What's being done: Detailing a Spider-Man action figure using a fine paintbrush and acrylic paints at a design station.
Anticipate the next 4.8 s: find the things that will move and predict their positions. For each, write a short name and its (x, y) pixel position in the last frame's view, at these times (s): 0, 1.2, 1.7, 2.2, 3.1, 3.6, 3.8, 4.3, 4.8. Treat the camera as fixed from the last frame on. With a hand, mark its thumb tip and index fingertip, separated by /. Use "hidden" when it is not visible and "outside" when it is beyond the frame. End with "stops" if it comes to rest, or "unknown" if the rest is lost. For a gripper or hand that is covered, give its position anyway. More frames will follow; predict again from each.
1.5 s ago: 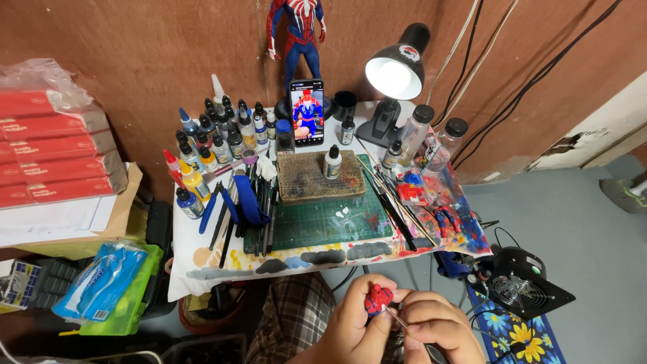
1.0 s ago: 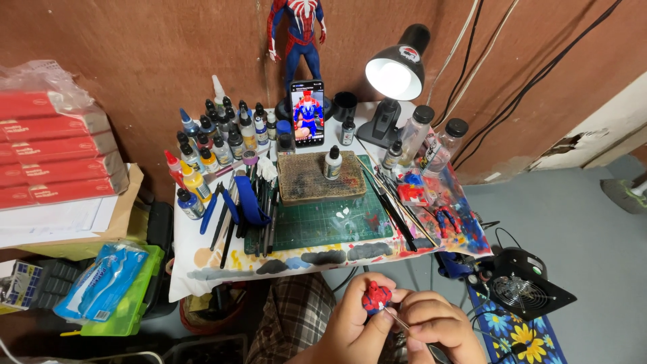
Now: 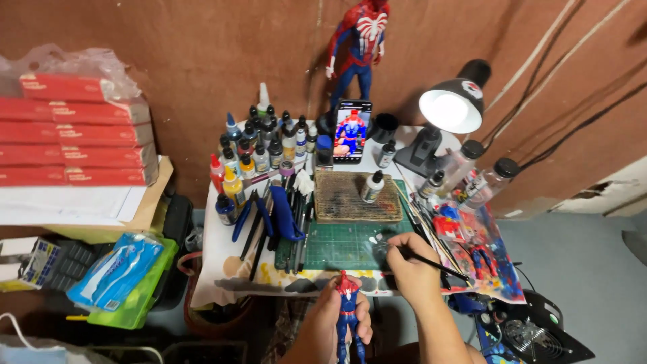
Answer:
small Spider-Man action figure: (348, 299) (412, 339) outside outside (452, 363) stops
fine black-handled paintbrush: (430, 263) outside outside outside stops
left hand: (335, 282)/(361, 286) (393, 323)/(423, 324) (444, 353)/(472, 358) (445, 358)/(470, 356) (441, 359)/(467, 359) stops
right hand: (393, 249)/(389, 246) outside unknown

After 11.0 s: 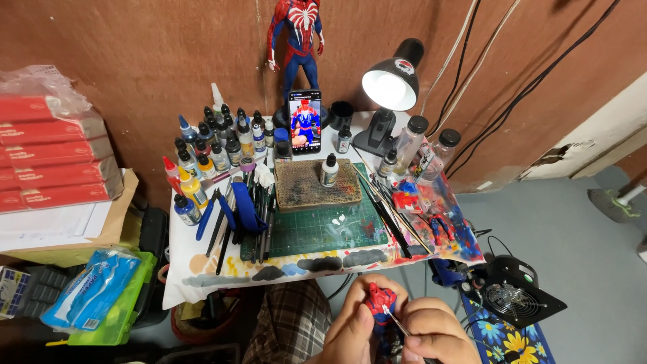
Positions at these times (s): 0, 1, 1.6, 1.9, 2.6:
fine black-handled paintbrush: (410, 339) (409, 339) (409, 339) (408, 338) (429, 337)
left hand: (359, 306)/(380, 307) (364, 308)/(386, 299) (363, 306)/(387, 303) (363, 306)/(384, 303) (362, 309)/(392, 298)
right hand: (406, 342)/(412, 342) (406, 339)/(408, 341) (408, 340)/(410, 339) (407, 341)/(411, 340) (424, 344)/(420, 333)

